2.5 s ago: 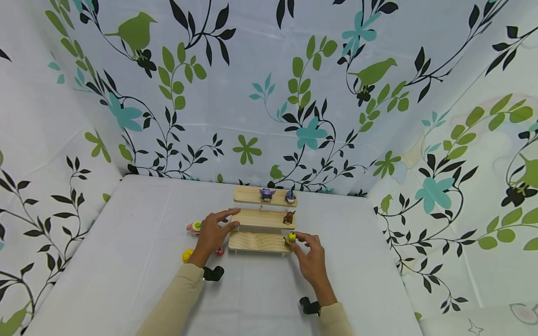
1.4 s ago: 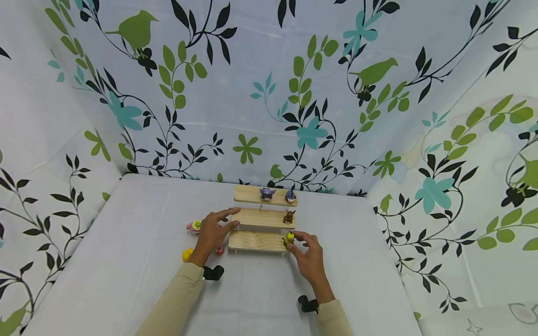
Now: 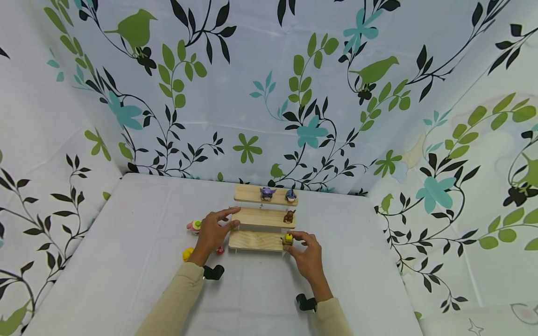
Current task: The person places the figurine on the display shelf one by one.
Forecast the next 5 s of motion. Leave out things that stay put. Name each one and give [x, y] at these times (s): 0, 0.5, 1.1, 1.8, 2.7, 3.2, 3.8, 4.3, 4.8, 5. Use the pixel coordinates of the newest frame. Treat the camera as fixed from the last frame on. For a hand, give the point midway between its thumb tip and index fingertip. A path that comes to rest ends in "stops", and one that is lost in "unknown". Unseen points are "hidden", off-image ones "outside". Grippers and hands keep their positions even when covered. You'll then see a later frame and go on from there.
left hand: [236, 214] [236, 215] [236, 215] [236, 215] [222, 210] [206, 207] [207, 213] [212, 217] [214, 220] [215, 222]
right hand: [282, 238] [284, 238] [297, 222] [288, 218] stops

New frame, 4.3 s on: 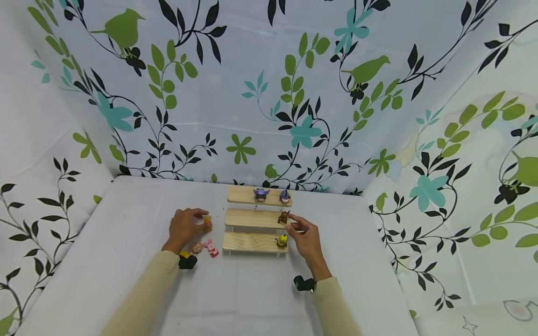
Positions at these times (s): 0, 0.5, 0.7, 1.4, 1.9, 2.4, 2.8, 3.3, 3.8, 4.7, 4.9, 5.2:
yellow and red bear figurine: [208, 221] [213, 223] [213, 223] [209, 212] [216, 202] [228, 192] [234, 191] stops
left hand: [205, 219] [208, 222] [209, 224] [207, 213] [215, 203] [227, 193] [233, 191] [236, 191] [231, 190] [194, 206] [189, 212] [187, 220]

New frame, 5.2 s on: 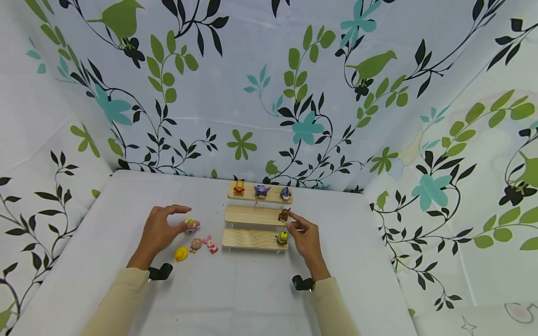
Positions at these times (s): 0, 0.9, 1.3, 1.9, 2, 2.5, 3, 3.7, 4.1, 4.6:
pink figurine with green and white hat: [192, 225] [191, 223] [191, 225] [196, 220] [198, 219] [205, 215] [218, 213] [241, 213] [254, 214] [261, 214]
left hand: [186, 216] [189, 222] [189, 222] [196, 216] [197, 216] [205, 213] [218, 210] [242, 210] [254, 211] [262, 211]

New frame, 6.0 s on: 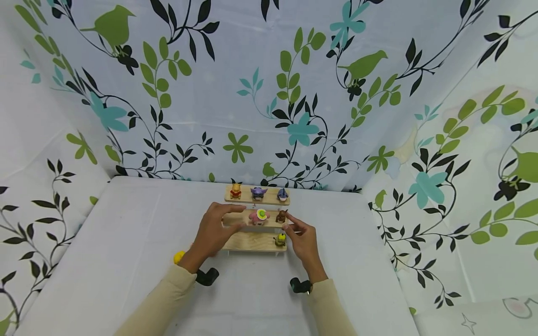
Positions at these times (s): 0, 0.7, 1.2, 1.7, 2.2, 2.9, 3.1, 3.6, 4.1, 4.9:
small peach figurine: [194, 248] [194, 248] [194, 248] [194, 248] [195, 247] [195, 239] [198, 233] [204, 228] [208, 226] [214, 225]
left hand: [241, 215] [208, 219] [197, 229] [194, 241] [194, 244] [195, 237] [198, 232] [204, 226] [209, 225] [216, 221]

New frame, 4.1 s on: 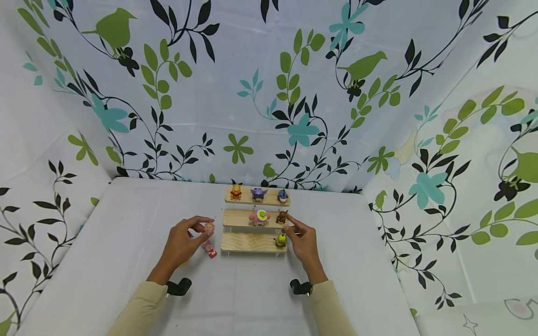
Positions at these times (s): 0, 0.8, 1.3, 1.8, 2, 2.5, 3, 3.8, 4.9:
small peach figurine: [208, 227] [214, 226] [226, 220] [233, 217] stops
left hand: [210, 225] [216, 222] [226, 216] [233, 215] [232, 215] [232, 214] [223, 214] [206, 224] [208, 241]

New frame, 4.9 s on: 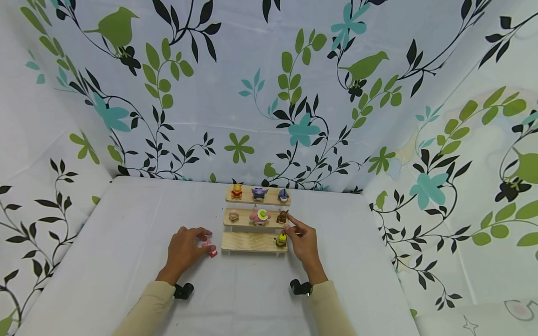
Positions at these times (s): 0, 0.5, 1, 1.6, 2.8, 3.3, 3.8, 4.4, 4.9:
pink piglet figurine: [210, 248] [207, 246] [209, 246] [209, 246] [206, 255] [206, 254] [210, 241] [230, 237] [245, 236]
left hand: [209, 240] [210, 244] [212, 249] [211, 248] [205, 251] [206, 251] [212, 242] [230, 238] [244, 237]

